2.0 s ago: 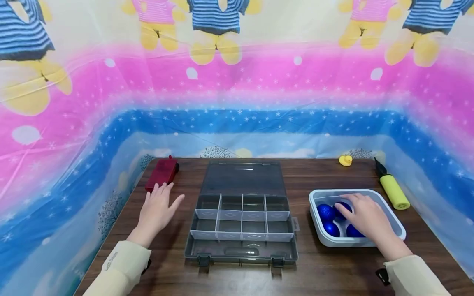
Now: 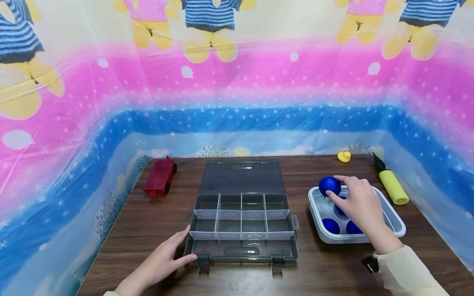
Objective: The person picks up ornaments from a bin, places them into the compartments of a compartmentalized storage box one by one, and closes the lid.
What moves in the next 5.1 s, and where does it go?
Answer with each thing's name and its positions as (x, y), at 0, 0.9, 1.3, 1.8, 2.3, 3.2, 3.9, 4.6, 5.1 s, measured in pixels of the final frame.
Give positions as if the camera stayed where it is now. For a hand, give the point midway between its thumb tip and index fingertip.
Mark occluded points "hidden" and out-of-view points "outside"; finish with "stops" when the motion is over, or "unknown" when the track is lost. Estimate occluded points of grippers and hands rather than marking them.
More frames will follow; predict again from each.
blue glitter ball ornament: (330, 187) (286, 191) (278, 196) (275, 202) stops
blue glitter ball ornament: (353, 228) (353, 228) (353, 228) (353, 228) (353, 228) (353, 228) (353, 227) (351, 217) (327, 204)
right hand: (322, 184) (278, 183) (272, 190) (270, 195) (270, 197) (336, 215) (341, 222) (337, 212) (313, 199)

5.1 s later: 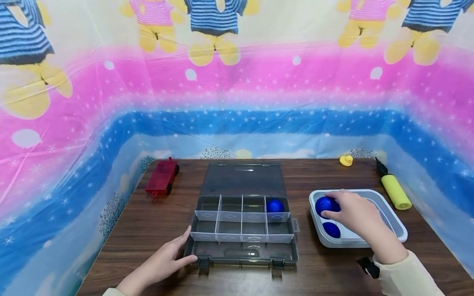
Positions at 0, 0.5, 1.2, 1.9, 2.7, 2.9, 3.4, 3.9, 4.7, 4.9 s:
blue glitter ball ornament: (327, 207) (301, 200) (279, 221) (277, 225) stops
blue satin ball ornament: (332, 230) (332, 230) (332, 230) (332, 230) (332, 230) (332, 230) (332, 230) (332, 229) (334, 211) (332, 204)
right hand: (314, 202) (291, 195) (269, 214) (270, 217) (313, 203) (322, 207) (320, 217) (317, 221) (323, 203) (323, 196)

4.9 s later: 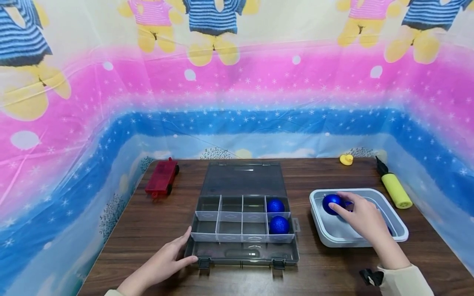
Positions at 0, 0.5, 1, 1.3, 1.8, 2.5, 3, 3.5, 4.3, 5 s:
blue satin ball ornament: (333, 204) (316, 200) (293, 195) (280, 196) (259, 199) (256, 203) (252, 208) stops
right hand: (323, 196) (308, 192) (285, 189) (272, 189) (252, 192) (248, 196) (248, 198) (252, 195) (285, 196) (325, 203)

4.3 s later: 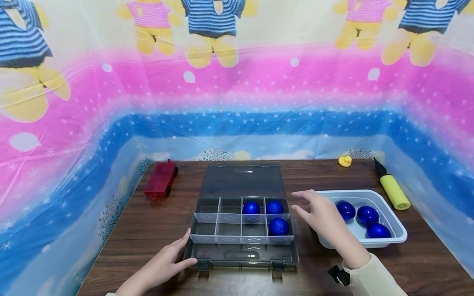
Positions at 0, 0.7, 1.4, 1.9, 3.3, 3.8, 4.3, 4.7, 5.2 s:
blue glossy ball ornament: (346, 210) (343, 211) (345, 211) (344, 212) (318, 203) (288, 210) (265, 215) (259, 218) (253, 224)
right hand: (284, 198) (324, 204) (332, 205) (331, 206) (308, 200) (280, 205) (257, 210) (250, 213) (244, 219)

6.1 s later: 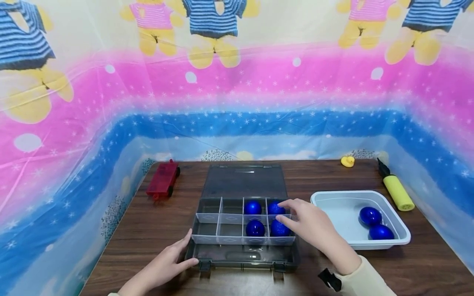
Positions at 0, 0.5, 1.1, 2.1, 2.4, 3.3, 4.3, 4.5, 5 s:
blue satin ball ornament: (381, 234) (381, 234) hidden (376, 233) (377, 232) (376, 215) (318, 199) (305, 195) (272, 195)
right hand: (269, 209) (298, 205) (343, 211) (362, 220) (363, 221) (361, 209) (307, 194) (295, 191) (264, 191)

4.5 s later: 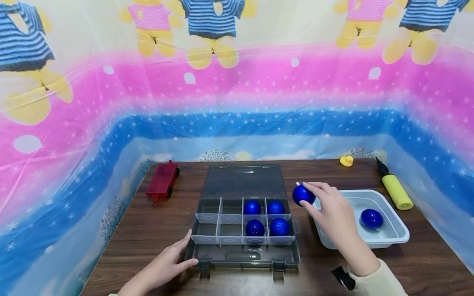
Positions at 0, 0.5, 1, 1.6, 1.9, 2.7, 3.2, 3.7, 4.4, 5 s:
blue satin ball ornament: (304, 195) (271, 195) (246, 199) (237, 200) (231, 208) stops
right hand: (294, 191) (263, 191) (238, 195) (229, 196) (227, 198) (249, 198) (277, 202) (319, 207) (354, 216) (358, 213)

